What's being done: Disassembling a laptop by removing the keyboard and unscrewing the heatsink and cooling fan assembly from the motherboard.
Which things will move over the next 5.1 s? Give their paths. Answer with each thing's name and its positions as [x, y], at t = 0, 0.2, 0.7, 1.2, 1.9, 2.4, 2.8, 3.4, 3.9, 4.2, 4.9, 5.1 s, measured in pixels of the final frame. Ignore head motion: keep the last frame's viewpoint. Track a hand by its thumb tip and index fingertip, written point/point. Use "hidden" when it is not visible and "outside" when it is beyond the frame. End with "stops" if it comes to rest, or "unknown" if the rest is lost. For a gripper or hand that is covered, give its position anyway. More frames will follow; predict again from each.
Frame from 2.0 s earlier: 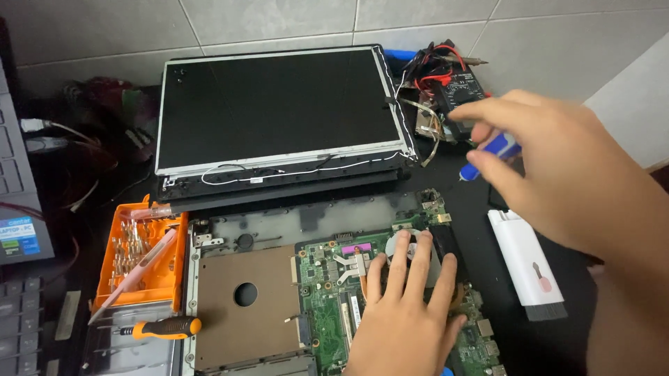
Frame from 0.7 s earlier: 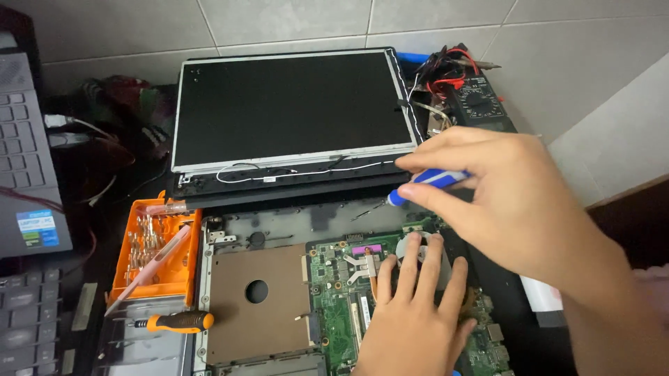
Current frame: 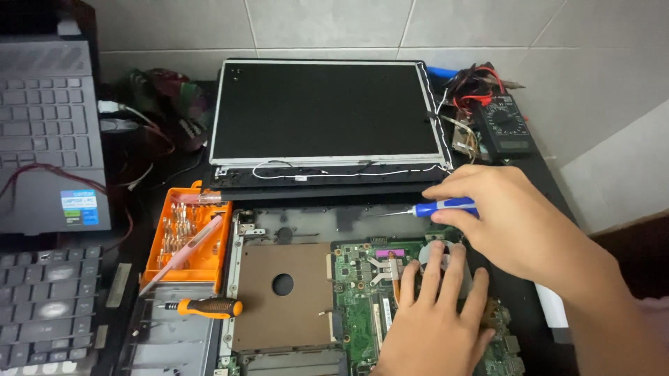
blue-handled screwdriver: [426, 210] [410, 202] [357, 221] stops
left hand: [490, 334]/[481, 270] [489, 337]/[479, 270] [482, 320]/[479, 268] [467, 310]/[449, 257] [476, 297]/[459, 247] [487, 339]/[473, 275] [488, 337]/[479, 274] stops
right hand: [439, 207]/[424, 195] [423, 204]/[407, 196] [354, 227]/[347, 217] [305, 288]/[306, 280] [321, 234]/[322, 236] [450, 209]/[446, 213] [470, 220]/[464, 223] [471, 221]/[466, 222] [469, 220]/[463, 221] [466, 221]/[461, 222] [467, 225]/[461, 228] [472, 218]/[465, 219]

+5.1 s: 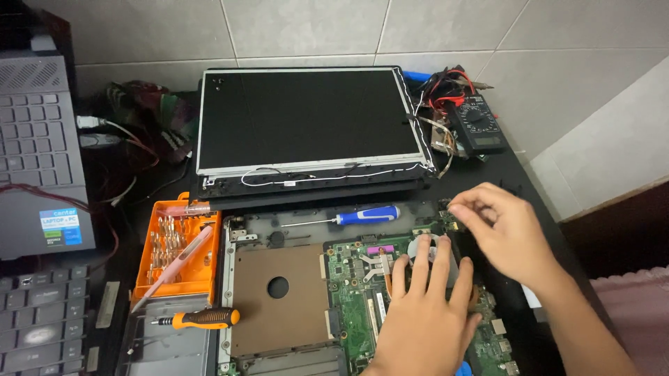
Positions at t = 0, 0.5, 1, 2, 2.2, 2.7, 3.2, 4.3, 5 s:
right hand: [456, 209]/[449, 209] [449, 215]/[445, 215] [457, 207]/[453, 208] [435, 217]/[428, 216] [428, 217]/[420, 217] [446, 217]/[447, 219] [449, 211]/[446, 218] [444, 219]/[444, 213] [455, 210]/[448, 214]

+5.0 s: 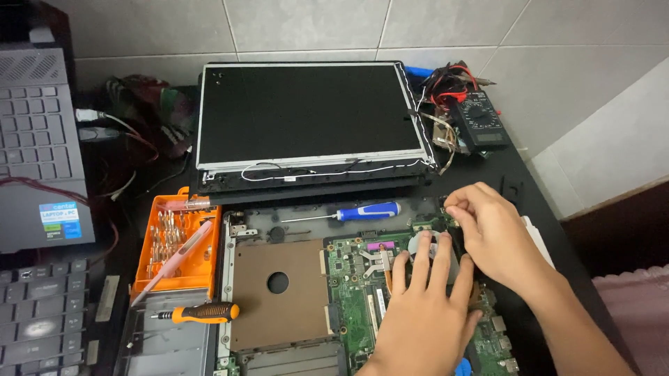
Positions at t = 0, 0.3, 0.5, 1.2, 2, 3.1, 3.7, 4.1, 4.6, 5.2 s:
small dark screw: hidden hidden hidden hidden [384, 207] hidden [345, 235] [341, 238] [341, 236] [333, 238]
left hand: [479, 316]/[467, 256] [478, 314]/[467, 258] [476, 312]/[464, 255] [477, 316]/[465, 257] [367, 240]/[379, 231] [339, 242]/[346, 243] [339, 246]/[347, 248] [334, 246]/[343, 250] stops
right hand: [455, 206]/[447, 210] [415, 219]/[410, 225] [411, 218]/[407, 224] [399, 223]/[398, 231] [381, 226]/[378, 211] [352, 240]/[345, 227] [344, 246]/[341, 228] [339, 249]/[334, 234] [344, 242]/[338, 245] [349, 238]/[350, 252]

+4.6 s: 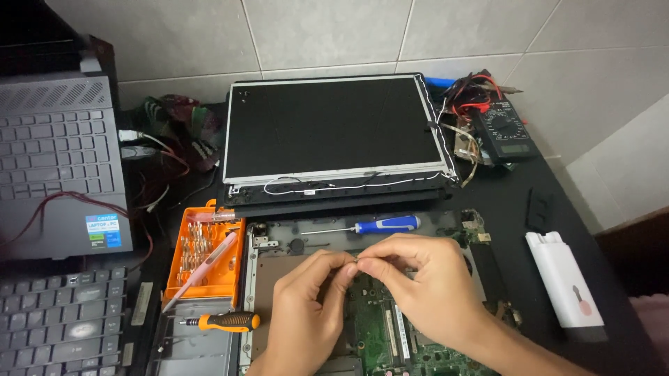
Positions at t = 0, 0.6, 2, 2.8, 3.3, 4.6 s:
small dark screw: [356, 259] [354, 260] [389, 76] [393, 81] stops
left hand: [353, 267]/[357, 271] [354, 267]/[359, 275] [363, 267]/[372, 277] [371, 271]/[373, 278] [353, 270]/[353, 277] [338, 303]/[342, 321]
right hand: [361, 262]/[355, 265] [366, 259]/[367, 272] [394, 76]/[392, 79] [405, 73]/[397, 71] [342, 272]/[330, 269] [309, 293]/[297, 278]

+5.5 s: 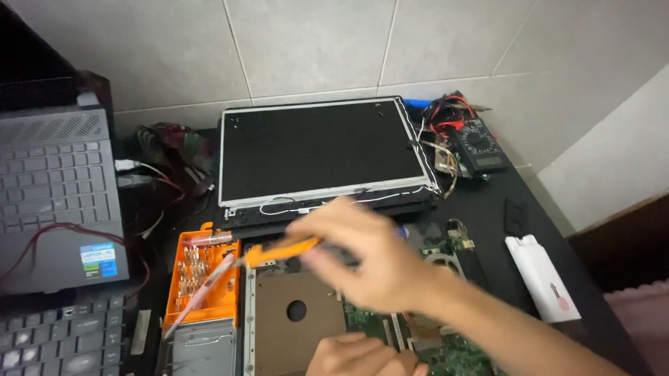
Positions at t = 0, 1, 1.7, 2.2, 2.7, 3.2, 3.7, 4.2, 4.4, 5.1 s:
orange and black screwdriver: [276, 252] [422, 241] [427, 243] [401, 258] [405, 257] [403, 260] [403, 267] [400, 257] [398, 262] [405, 264]
left hand: [428, 356]/outside outside/[419, 315] [438, 369]/[418, 313] [435, 364]/[416, 315] [427, 357]/[414, 315] [425, 356]/[413, 316] [420, 364]/[412, 319] stops
right hand: [308, 251]/[290, 230] [421, 230]/[415, 225] [412, 252]/[416, 233] [392, 268]/[393, 254] [393, 269]/[396, 247] [387, 269]/[400, 252] [383, 270]/[403, 261] [387, 271]/[390, 250] [388, 275]/[386, 261] [399, 277]/[396, 262]

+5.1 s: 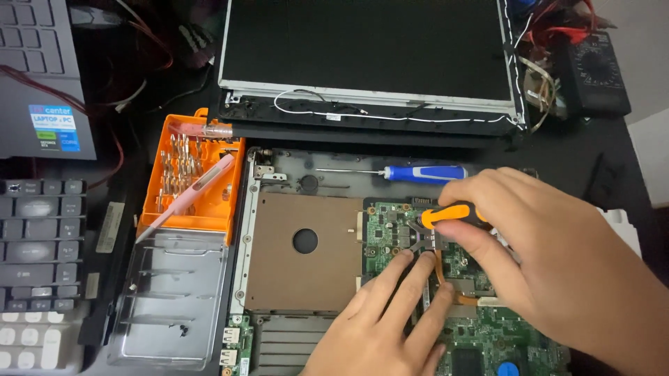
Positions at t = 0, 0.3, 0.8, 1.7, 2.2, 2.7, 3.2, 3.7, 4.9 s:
orange and black screwdriver: [452, 214] [459, 211] [463, 207] [456, 218] [436, 215] [443, 204] [445, 207] [447, 181] [191, 290]
right hand: [450, 232]/[449, 211] [465, 218]/[461, 198] [469, 213]/[462, 195] [452, 245]/[460, 205] [431, 235]/[448, 235] [433, 205]/[448, 208] [433, 210]/[442, 205] [459, 181]/[449, 158] [197, 296]/[192, 273]

